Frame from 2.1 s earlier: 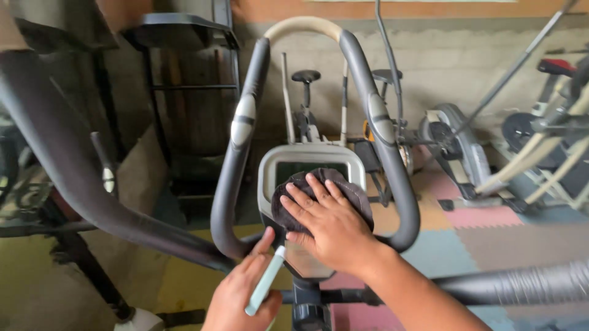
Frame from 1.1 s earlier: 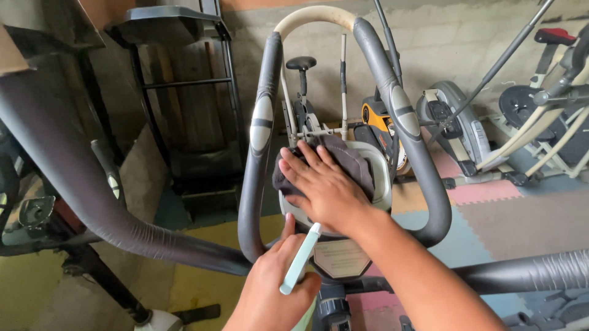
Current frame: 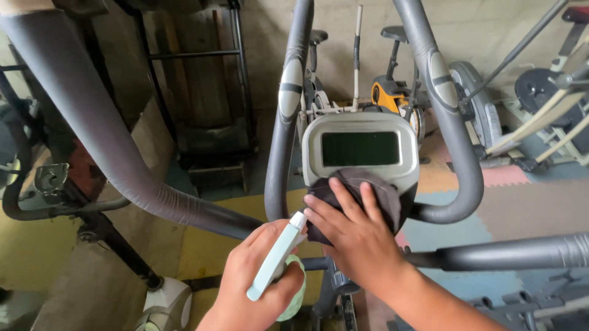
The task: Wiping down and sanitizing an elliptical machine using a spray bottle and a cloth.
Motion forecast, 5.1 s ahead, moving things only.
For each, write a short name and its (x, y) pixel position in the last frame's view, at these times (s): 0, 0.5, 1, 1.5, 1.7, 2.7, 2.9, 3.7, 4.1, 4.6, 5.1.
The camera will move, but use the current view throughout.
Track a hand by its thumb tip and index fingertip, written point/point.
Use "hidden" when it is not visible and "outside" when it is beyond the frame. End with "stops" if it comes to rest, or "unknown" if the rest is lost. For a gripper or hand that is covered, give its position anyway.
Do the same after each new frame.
mint green spray bottle: (283, 274) (296, 301) (281, 325) (293, 329) (298, 325) (289, 322) (286, 324) outside outside (294, 328) (283, 326)
dark gray cloth: (354, 202) (389, 196) (358, 264) (382, 307) (377, 307) (346, 278) (352, 285) (351, 276) (346, 292) (362, 260) (344, 253)
left hand: (292, 268)/(300, 225) (311, 300)/(320, 264) (294, 321)/(305, 285) (313, 317)/(317, 291) (318, 310)/(319, 289) (303, 310)/(306, 289) (300, 311)/(304, 287) (305, 322)/(310, 297) (312, 327)/(317, 303) (308, 319)/(311, 294) (296, 315)/(299, 292)
right hand: (323, 247)/(311, 217) (356, 199)/(362, 174) (343, 287)/(334, 260) (402, 302)/(390, 287) (406, 299)/(390, 281) (345, 307)/(334, 277) (375, 302)/(361, 274) (348, 264)/(365, 261) (353, 270)/(334, 276) (354, 267)/(374, 248) (333, 251)/(356, 243)

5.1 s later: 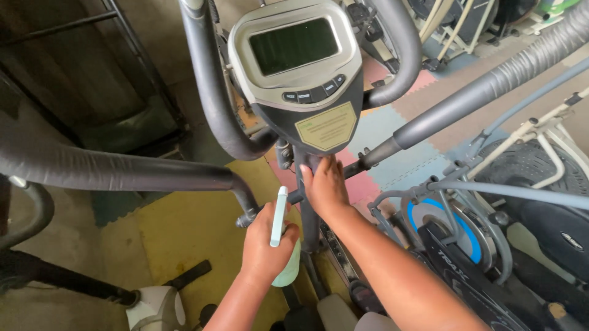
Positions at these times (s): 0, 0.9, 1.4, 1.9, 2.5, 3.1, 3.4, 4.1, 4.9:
mint green spray bottle: (283, 243) (276, 244) (271, 256) (277, 261) (283, 260) (269, 254) (264, 259) (279, 256) (295, 259)
dark gray cloth: (315, 165) (321, 183) (319, 182) (310, 213) (339, 226) (325, 184) (309, 195) (319, 187) (340, 186)
left hand: (291, 228)/(286, 208) (284, 229)/(278, 207) (279, 240)/(273, 219) (291, 242)/(284, 226) (298, 235)/(293, 226) (279, 234)/(273, 221) (273, 242)/(268, 228) (291, 238)/(285, 223) (306, 244)/(301, 227)
right hand: (303, 168)/(322, 152) (299, 212)/(299, 184) (308, 212)/(299, 188) (314, 245)/(309, 229) (319, 263)/(320, 265) (305, 214)/(298, 186) (314, 227)/(306, 207) (311, 222)/(307, 216) (342, 190)/(322, 186)

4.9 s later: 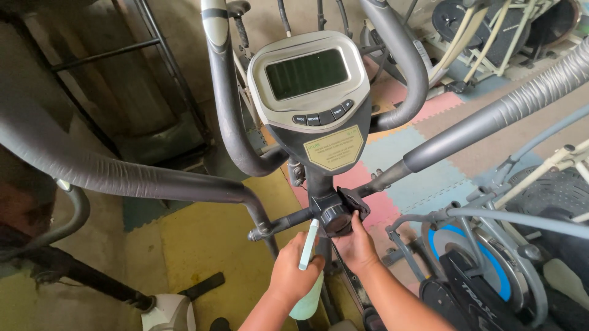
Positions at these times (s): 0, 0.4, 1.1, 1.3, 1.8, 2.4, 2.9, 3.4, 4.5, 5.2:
mint green spray bottle: (306, 274) (311, 269) (290, 242) (290, 237) (285, 208) (284, 204) (294, 204) (276, 243) (270, 245) (253, 240)
dark gray cloth: (353, 204) (346, 199) (336, 109) (336, 80) (323, 81) (310, 57) (329, 94) (317, 147) (306, 184) (225, 118)
left hand: (317, 259)/(314, 242) (321, 254)/(317, 234) (301, 227)/(298, 196) (302, 219)/(298, 191) (301, 179)/(289, 156) (297, 174)/(285, 153) (307, 177)/(293, 157) (286, 220)/(278, 197) (275, 222)/(267, 201) (258, 215)/(244, 199)
right hand: (356, 208)/(336, 203) (352, 200)/(345, 197) (306, 119)/(310, 82) (308, 86)/(319, 56) (312, 112)/(303, 88) (296, 81)/(291, 55) (318, 124)/(308, 105) (334, 161)/(327, 143) (317, 202)/(303, 180) (219, 141)/(215, 112)

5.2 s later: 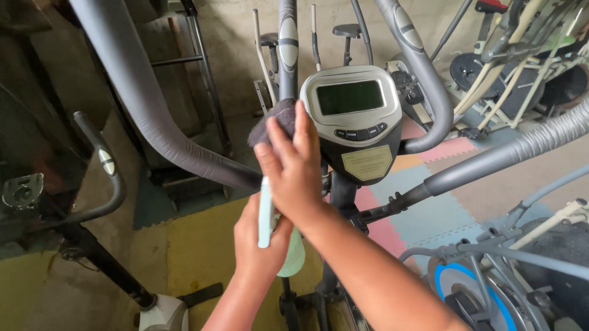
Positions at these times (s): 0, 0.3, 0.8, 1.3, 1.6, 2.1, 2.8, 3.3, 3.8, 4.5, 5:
mint green spray bottle: (280, 234) (270, 235) (279, 242) (288, 253) (289, 258) (290, 267) (370, 236) (419, 189) (415, 176) (410, 201) (376, 232)
dark gray cloth: (276, 126) (295, 158) (300, 157) (318, 200) (317, 180) (307, 235) (426, 191) (536, 112) (402, 77) (431, 126) (379, 169)
left hand: (287, 214)/(276, 198) (275, 221)/(270, 203) (286, 227)/(281, 208) (297, 237)/(293, 212) (299, 243)/(298, 220) (301, 253)/(304, 225) (382, 229)/(386, 202) (439, 169)/(430, 156) (428, 156)/(420, 147) (419, 189)/(414, 171) (386, 221)/(383, 202)
right hand: (267, 145)/(270, 120) (283, 170)/(273, 161) (287, 175)/(281, 165) (321, 219)/(320, 197) (312, 198)/(304, 183) (307, 235)/(297, 225) (476, 174)/(429, 170) outside/(559, 83) (408, 64)/(416, 44) (421, 129)/(447, 113) (368, 172)/(369, 163)

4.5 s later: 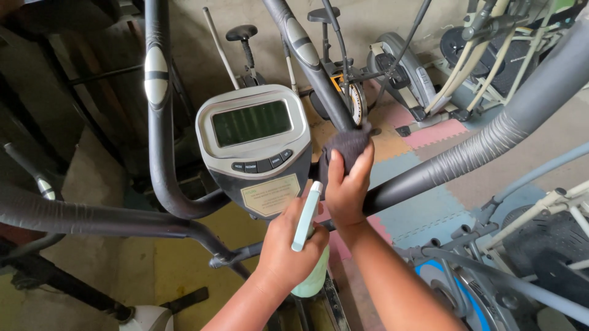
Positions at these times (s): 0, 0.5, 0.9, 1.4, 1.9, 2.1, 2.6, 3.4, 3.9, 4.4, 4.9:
mint green spray bottle: (308, 246) (276, 279) (215, 316) outside outside (223, 329) (214, 327) outside outside outside outside
dark gray cloth: (347, 150) (314, 190) (305, 223) (269, 237) (294, 299) (282, 298) (230, 254) (237, 265) (247, 256) (254, 254) (203, 250)
left hand: (319, 231)/(317, 208) (288, 265)/(288, 243) (227, 301)/(228, 281) (205, 320)/(209, 297) (223, 313)/(220, 301) (236, 305)/(234, 298) (223, 308)/(221, 299) (209, 330)/(209, 317) (217, 326)/(216, 309) outside/(215, 316) (169, 318)/(167, 299)
right hand: (335, 154)/(364, 135) (300, 195)/(304, 183) (306, 222)/(311, 211) (270, 245)/(283, 234) (303, 284)/(300, 287) (287, 291)/(284, 292) (240, 267)/(236, 251) (239, 277)/(240, 269) (241, 274)/(236, 254) (242, 264)/(243, 250) (202, 242)/(200, 238)

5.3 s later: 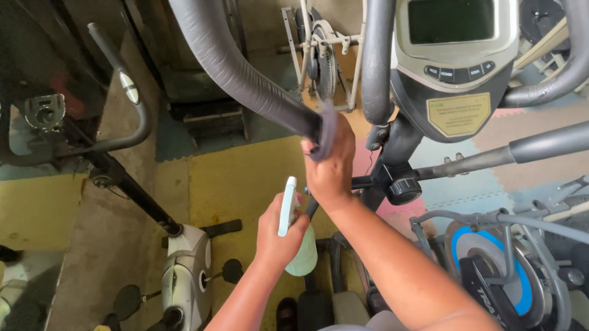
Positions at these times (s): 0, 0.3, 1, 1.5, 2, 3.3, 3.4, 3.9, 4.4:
mint green spray bottle: (295, 232) (297, 233) (306, 224) (278, 214) (281, 199) (269, 208) (264, 212) (264, 216) (261, 218)
dark gray cloth: (325, 131) (327, 181) (326, 143) (296, 105) (320, 124) (326, 127) (325, 129) (320, 129) (317, 132)
left hand: (303, 217)/(298, 200) (306, 219)/(304, 199) (316, 208)/(313, 189) (289, 204)/(287, 180) (291, 193)/(295, 170) (282, 200)/(290, 177) (278, 202)/(286, 174) (275, 209)/(282, 180) (271, 209)/(277, 184)
right hand: (305, 140)/(328, 112) (315, 190)/(327, 176) (329, 156)/(335, 116) (304, 123)/(301, 73) (297, 131)/(327, 106) (312, 134)/(331, 108) (311, 135)/(332, 109) (308, 139)/(326, 111) (306, 141)/(323, 115)

